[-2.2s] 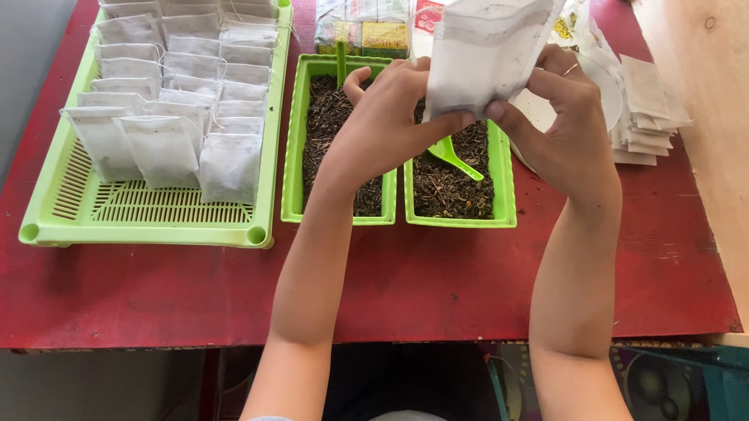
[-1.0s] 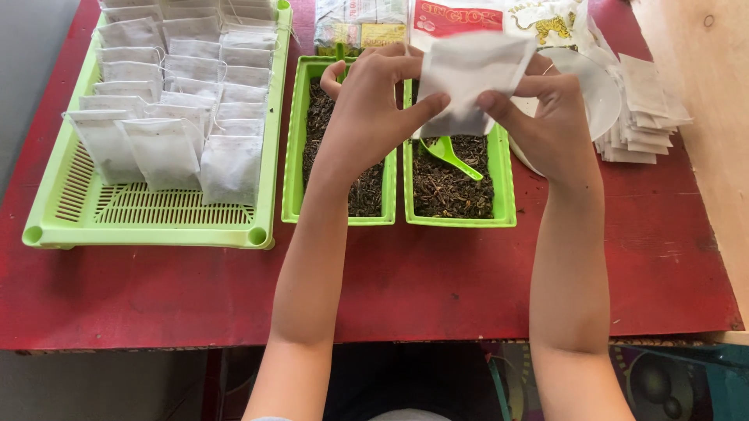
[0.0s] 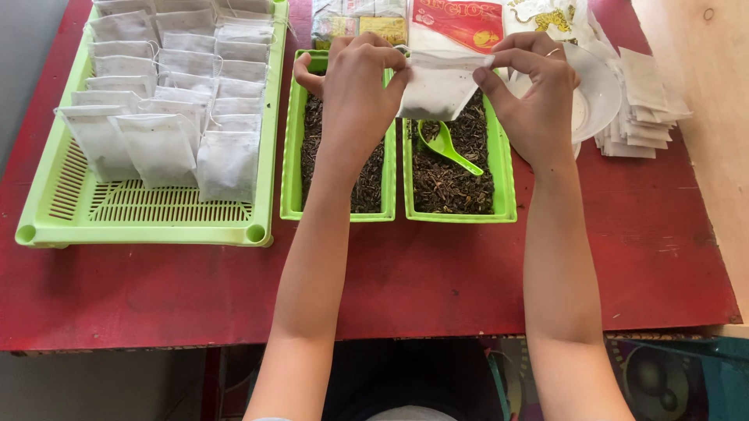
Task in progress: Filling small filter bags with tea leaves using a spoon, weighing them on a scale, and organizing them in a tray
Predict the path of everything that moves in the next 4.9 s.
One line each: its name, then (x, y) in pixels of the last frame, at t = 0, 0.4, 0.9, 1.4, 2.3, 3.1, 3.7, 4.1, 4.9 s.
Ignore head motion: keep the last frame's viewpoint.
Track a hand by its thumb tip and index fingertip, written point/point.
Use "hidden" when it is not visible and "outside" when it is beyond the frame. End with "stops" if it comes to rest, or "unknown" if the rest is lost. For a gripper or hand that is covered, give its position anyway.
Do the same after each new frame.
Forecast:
white filter bag with tea: (440, 85) (468, 73) (570, 63) (566, 80) (559, 74) (558, 75) (584, 53) (470, 22) (131, 114)
left hand: (410, 74)/(411, 74) (443, 58)/(442, 57) (538, 35)/(544, 47) (527, 58)/(538, 65) (513, 63)/(521, 70) (513, 91)/(523, 87) (529, 70)/(523, 73) (444, 21)/(451, 28) (90, 136)/(94, 135)
right hand: (474, 70)/(483, 69) (501, 57)/(511, 55) (613, 52)/(620, 48) (599, 80)/(603, 78) (597, 99)/(593, 97) (570, 93)/(569, 100) (586, 65)/(587, 62) (489, 22)/(488, 19) (159, 131)/(161, 127)

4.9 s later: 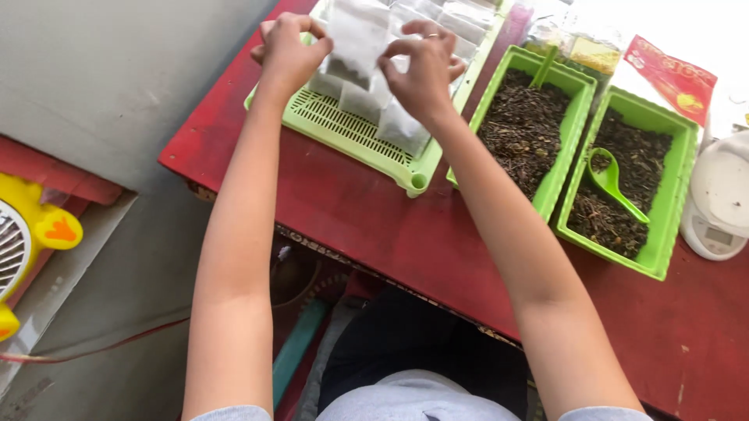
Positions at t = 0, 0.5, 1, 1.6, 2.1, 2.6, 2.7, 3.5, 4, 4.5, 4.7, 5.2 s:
white filter bag with tea: (357, 41) (335, 72) (315, 72) stops
white drawstring filter bag: hidden hidden hidden hidden outside outside outside outside (645, 117) (637, 144) (648, 144) (648, 132)
left hand: (329, 45)/(328, 45) (305, 46)/(301, 33) (499, 44)/(499, 44) outside outside outside outside outside (661, 115)/(638, 107) (632, 142)/(617, 133) (637, 146)/(627, 132) (648, 115)/(636, 116)
right hand: (380, 62)/(382, 60) (379, 76)/(379, 72) (521, 73)/(517, 71) outside outside outside outside outside (654, 103)/(654, 104) (628, 125)/(635, 128) (642, 117)/(651, 124) (692, 114)/(691, 119)

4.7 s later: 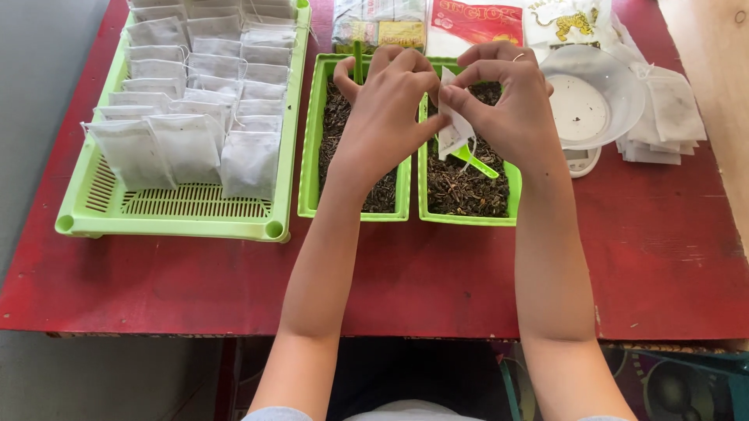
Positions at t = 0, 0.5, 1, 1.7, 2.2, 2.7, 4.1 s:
white drawstring filter bag: (452, 117) (440, 110) (449, 106) (457, 103) (451, 108) (458, 98) (406, 92)
left hand: (449, 119)/(435, 110) (435, 93)/(425, 99) (446, 77)/(436, 78) (461, 117)/(443, 87) (445, 85)/(429, 91) (472, 134)/(456, 104) (371, 124)/(371, 110)
right hand: (435, 95)/(448, 97) (469, 78)/(471, 83) (457, 83)/(462, 79) (468, 88)/(468, 82) (468, 90)/(478, 69) (490, 75)/(497, 66) (474, 176)/(493, 175)

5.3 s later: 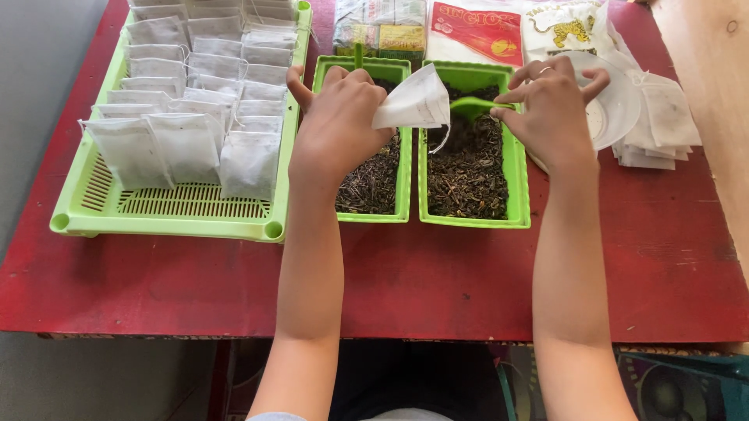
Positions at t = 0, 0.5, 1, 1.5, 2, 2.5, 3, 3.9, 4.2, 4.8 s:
white drawstring filter bag: (415, 102) (418, 107) (424, 110) (424, 119) (446, 100) (431, 74) (418, 83) (430, 101) (423, 110) (440, 120)
green plastic spoon: (477, 105) (467, 111) (485, 115) (524, 96) (497, 78) (519, 33) (492, 121) (482, 142) (504, 124) (511, 80)
left hand: (383, 132)/(384, 122) (380, 132)/(383, 132) (385, 129)/(387, 132) (381, 137)/(387, 141) (435, 143)/(418, 137) (426, 119)/(401, 119) (403, 125)/(389, 120) (414, 137)/(396, 134) (407, 142)/(389, 138) (431, 156)/(400, 161)
right hand: (488, 109)/(494, 103) (482, 97)/(483, 96) (513, 85)/(516, 84) (584, 59)/(574, 78) (547, 70)/(534, 68) (601, 60)/(586, 42) (507, 100)/(510, 100) (506, 107)/(509, 112) (551, 86)/(558, 86) (569, 61)/(559, 68)

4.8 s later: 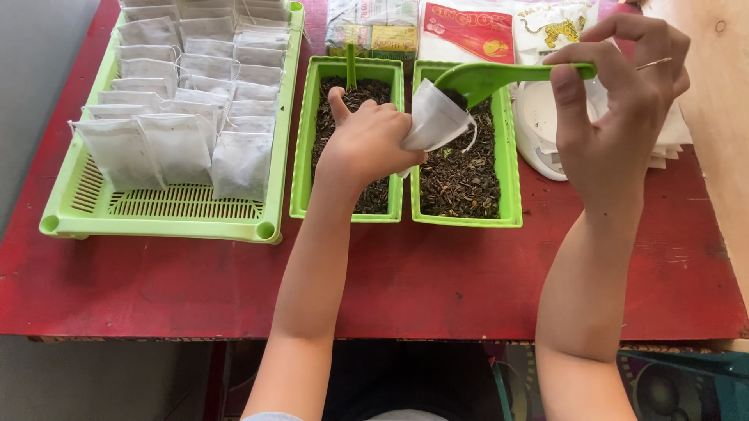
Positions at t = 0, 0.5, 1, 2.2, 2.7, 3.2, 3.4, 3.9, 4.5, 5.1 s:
white drawstring filter bag: (433, 119) (415, 91) (427, 89) (455, 86) (452, 79) (451, 58) (460, 50) (487, 60) (483, 61) (475, 77)
green plastic spoon: (497, 76) (503, 72) (459, 147) stops
left hand: (424, 155)/(393, 160) (407, 124)/(382, 134) (420, 123)/(395, 129) (436, 69)/(427, 66) (449, 130)/(418, 45) (443, 112)/(412, 112) (443, 113)/(428, 99) (441, 104)/(423, 106) (448, 114)/(435, 120) (448, 116)/(431, 124)
right hand: (558, 59)/(548, 66) (561, 53)/(566, 62) (493, 123)/(498, 115) (490, 68)/(495, 72) (498, 56)/(490, 62) (447, 115)/(453, 104) (456, 100)/(457, 99) (467, 100)/(466, 94) (460, 111)/(457, 105) (460, 107)/(461, 79)

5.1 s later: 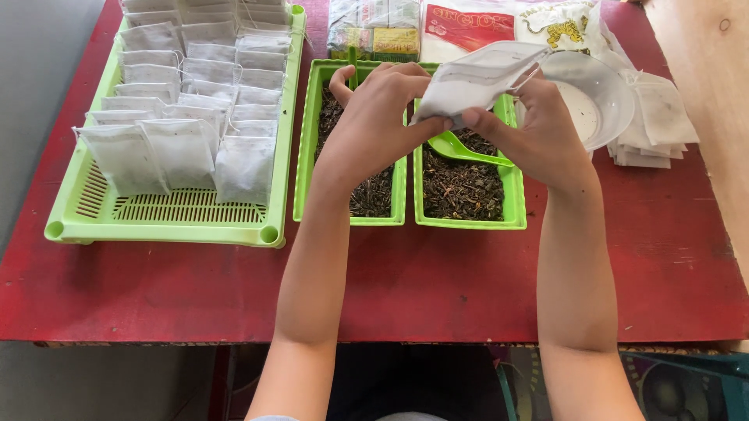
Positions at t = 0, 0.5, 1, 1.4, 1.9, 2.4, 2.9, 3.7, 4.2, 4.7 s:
white drawstring filter bag: (477, 82) (474, 84) (469, 94) (473, 92) (467, 111) (471, 113) (453, 105) (449, 122) (457, 120) (439, 112)
left hand: (450, 121)/(433, 129) (452, 105)/(432, 127) (458, 106)/(429, 118) (457, 87)/(441, 94) (477, 110)/(455, 92) (471, 105)/(442, 80) (445, 83)/(435, 84) (455, 101)/(447, 101) (471, 163)/(457, 108) (410, 154)/(398, 141)
right hand: (462, 112)/(463, 84) (467, 103)/(464, 85) (470, 104)/(476, 96) (482, 96)/(482, 84) (470, 101)/(480, 97) (475, 95)/(486, 84) (508, 80)/(475, 71) (464, 100)/(469, 92) (489, 103)/(491, 91) (483, 132)/(484, 118)

